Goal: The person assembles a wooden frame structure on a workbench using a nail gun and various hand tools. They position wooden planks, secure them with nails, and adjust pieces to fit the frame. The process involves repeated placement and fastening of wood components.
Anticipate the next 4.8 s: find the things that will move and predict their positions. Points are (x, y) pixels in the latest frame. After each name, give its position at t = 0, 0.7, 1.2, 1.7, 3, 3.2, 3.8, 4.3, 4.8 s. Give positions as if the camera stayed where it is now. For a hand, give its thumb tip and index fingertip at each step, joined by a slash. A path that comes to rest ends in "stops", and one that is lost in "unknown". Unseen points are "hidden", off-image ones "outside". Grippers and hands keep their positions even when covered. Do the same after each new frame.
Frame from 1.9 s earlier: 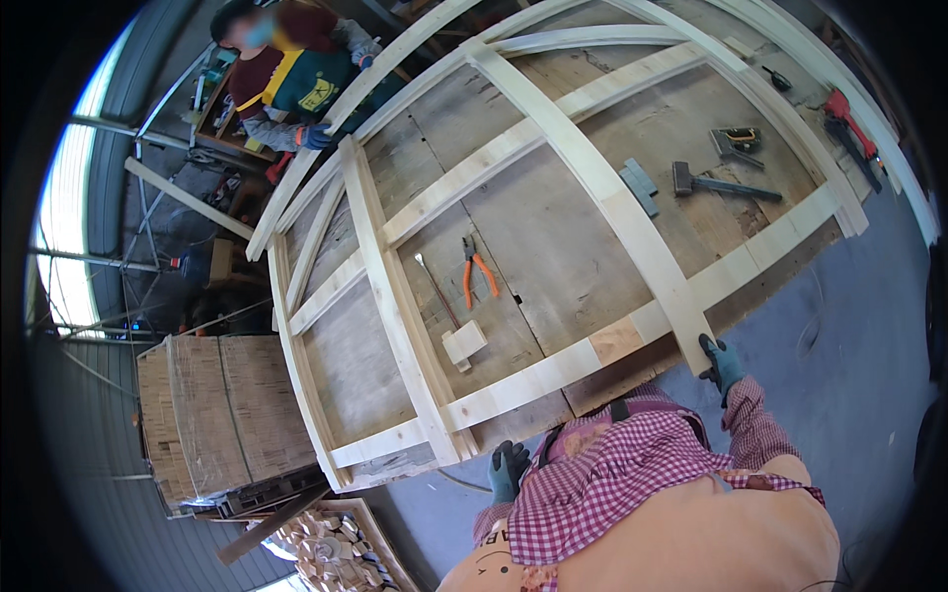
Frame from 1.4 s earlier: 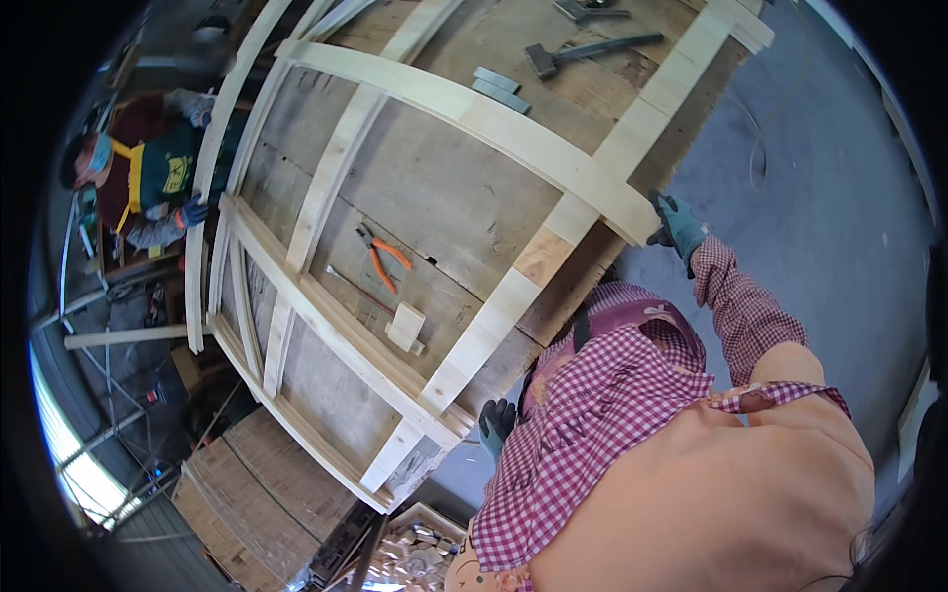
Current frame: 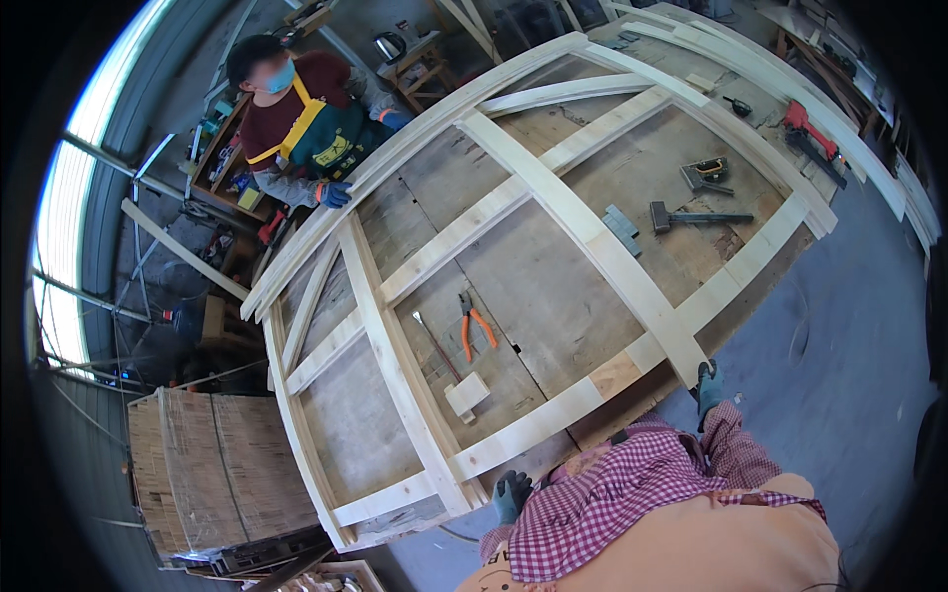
long pale wooden plank with knots: hidden (371, 226) (371, 226) (371, 226) (461, 358) (469, 378) (510, 429) (524, 418) (556, 409)
pale wooden cross plank: (575, 215) (588, 210) (600, 220) (589, 229) stops
left hand: (508, 473)/(515, 469) (511, 461)/(513, 459) (515, 466)/(512, 461) (511, 461)/(506, 459) (507, 434)/(505, 441) (466, 416)/(474, 412) (457, 452)/(467, 446) (480, 455)/(500, 464) (495, 462)/(509, 457)
right hand: (706, 361)/(706, 357) (713, 356)/(715, 354) (720, 358)/(722, 359) (613, 261)/(603, 222) (600, 262)/(569, 241) (616, 279)/(587, 255) (663, 331)/(645, 315) (652, 369)/(625, 327) (640, 398)/(630, 342)

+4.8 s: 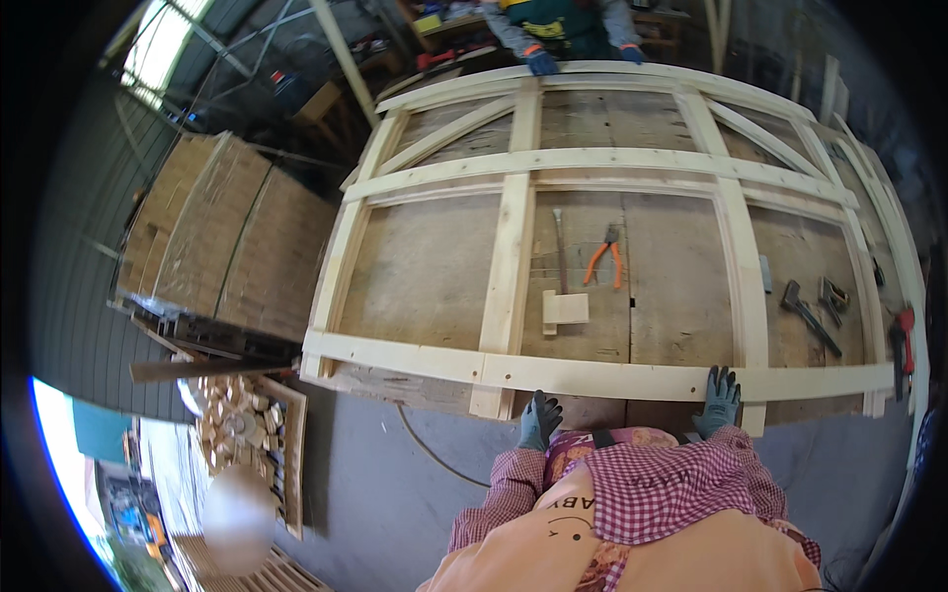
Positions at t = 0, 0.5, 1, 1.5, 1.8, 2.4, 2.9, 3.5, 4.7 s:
long pale wooden plank with knots: (607, 380) (608, 390) (672, 348) (672, 348) (672, 348) (669, 374) (673, 390) (689, 397) hidden
bundle of thin pale wooden slats: (920, 334) (920, 334) (920, 334) (920, 334) (920, 334) (920, 334) (920, 334) (919, 317) (915, 311)
left hand: (538, 391)/(546, 395) (589, 411)/(592, 400) (661, 443)/(667, 433) (768, 479)/(775, 461) (816, 433)/(830, 399) (825, 397)/(828, 359) (827, 404)/(830, 358) (847, 403)/(840, 365) unknown
right hand: (693, 418)/(719, 367) (674, 481)/(705, 450) (693, 526)/(713, 527) (710, 587)/(714, 591) outside (804, 525)/(805, 522) (837, 476)/(833, 473) unknown

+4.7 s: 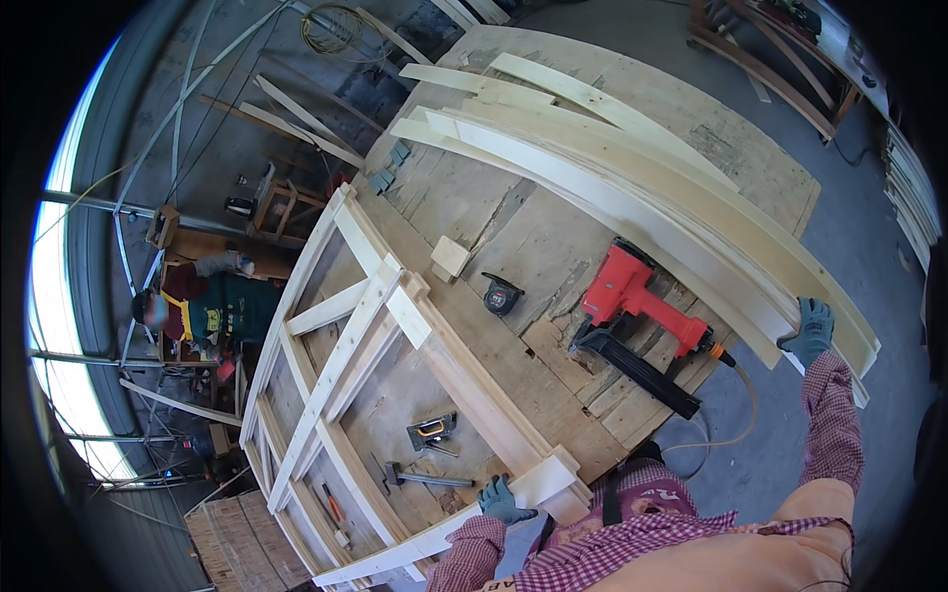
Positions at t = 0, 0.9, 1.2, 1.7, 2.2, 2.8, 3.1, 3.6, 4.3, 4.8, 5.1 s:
long pale wooden plank with knots: hidden (441, 537) (445, 540) (444, 538) (441, 536) (442, 535) (445, 533) (455, 526) (457, 524) (439, 522) (425, 528)
pinkish wooden plank with a pale end: (441, 358) (441, 358) (441, 358) (441, 358) (441, 358) (441, 358) (441, 358) (441, 358) (458, 389) (469, 387) (471, 387)
bundle of thin pale wooden slats: (659, 200) (658, 188) (653, 183) (658, 187) (660, 193) (656, 179) (651, 184) (722, 292) stops
right hand: (784, 345)/(802, 299) (797, 327)/(807, 273) (797, 326)/(806, 273) (792, 333)/(805, 294) (786, 335)/(801, 298) (794, 323)/(804, 277) (789, 314)/(801, 269) (606, 475)/(608, 451) (563, 502)/(595, 465) (557, 514)/(583, 476) (558, 512)/(582, 474)

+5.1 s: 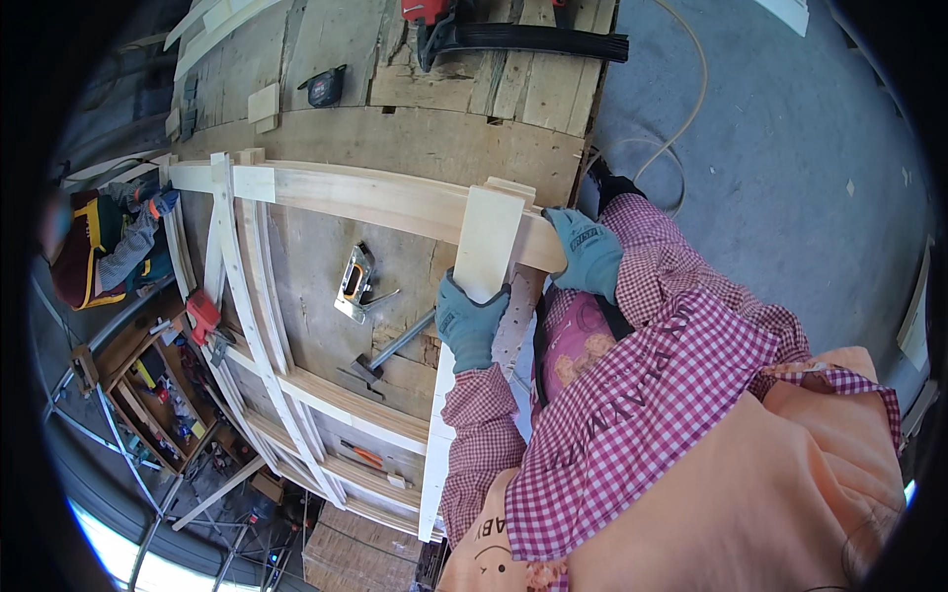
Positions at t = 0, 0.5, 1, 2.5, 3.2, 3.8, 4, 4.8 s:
long pale wooden plank with knots: (443, 407) (448, 408) (451, 403) (419, 440) (438, 462) (444, 432) (444, 432) (416, 429)
pinkish wooden plank with a pale end: (353, 197) (345, 194) (344, 192) (318, 186) stops
left hand: (507, 289)/(454, 273) (510, 284)/(456, 269) (508, 290)/(455, 272) (419, 309)/(383, 328) (431, 370)/(403, 379) (561, 413)/(533, 425) (540, 399)/(501, 414) (534, 274)/(478, 254)
right hand: (556, 276)/(550, 210) (561, 277)/(551, 208) (562, 278)/(552, 208) (548, 192)/(538, 148) (530, 150)/(525, 129) (578, 163)/(573, 139) (628, 155)/(627, 134) (423, 61)/(407, 40)

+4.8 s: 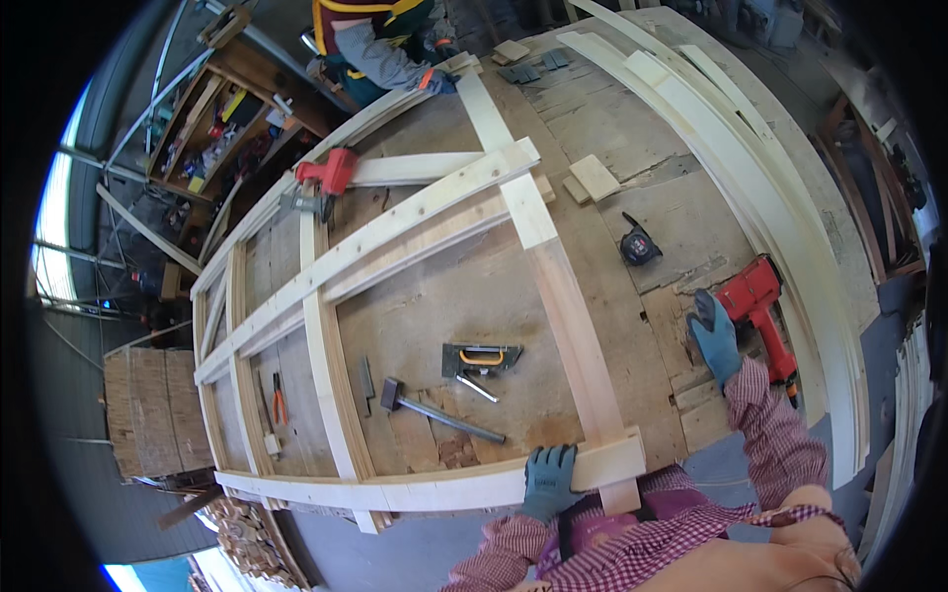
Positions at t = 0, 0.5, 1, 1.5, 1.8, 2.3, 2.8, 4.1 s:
long pale wooden plank with knots: (407, 491) (417, 478) (414, 488) (431, 496) (465, 499) (490, 496) (485, 490) (479, 494)
pinkish wooden plank with a pale end: (555, 289) (555, 289) (555, 289) (555, 289) (555, 289) (555, 289) (564, 323) (578, 348)
small wooden blocks: (591, 179) (592, 178) (631, 199) (679, 400) (676, 400) (689, 450) (674, 438) (668, 443)
left hand: (587, 489)/(576, 446) (583, 493)/(574, 454) (581, 489)/(571, 451) (587, 486)/(574, 441) (580, 477)/(575, 442) (580, 494)/(572, 465) (605, 497)/(594, 492) (568, 495)/(559, 455)
right hand: (692, 320)/(701, 296) (603, 209)/(629, 177) (639, 224)/(657, 208) (684, 421)/(713, 394) (665, 410)/(701, 376) (672, 457)/(706, 426) (656, 451)/(693, 410) (665, 457)/(693, 418)

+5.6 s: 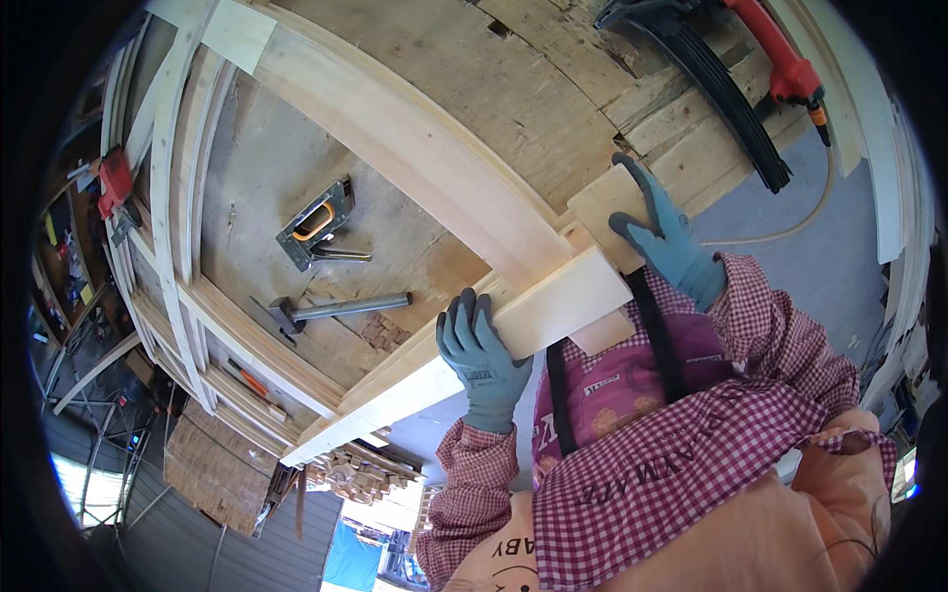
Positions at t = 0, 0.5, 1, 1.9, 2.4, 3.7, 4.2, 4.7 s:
long pale wooden plank with knots: (407, 395) (399, 396) (399, 394) (398, 396) (405, 402) (420, 367) (433, 373) (417, 387)
small wooden blocks: (610, 210) (626, 221) (621, 210) (617, 206) (619, 203) (614, 199) (605, 192) (601, 184)
left hand: (524, 333)/(480, 297) (519, 327)/(477, 287) (517, 322)/(477, 283) (513, 314)/(480, 279) (539, 326)/(495, 298) (574, 317)/(565, 317) (565, 344)/(532, 331) (531, 303)/(488, 256)
right hand: (621, 219)/(627, 159) (641, 223)/(647, 162) (614, 251)/(638, 161) (610, 256)/(636, 157) (609, 254)/(634, 156) (608, 252)/(633, 155) (597, 245)/(617, 149) (592, 238)/(612, 147)

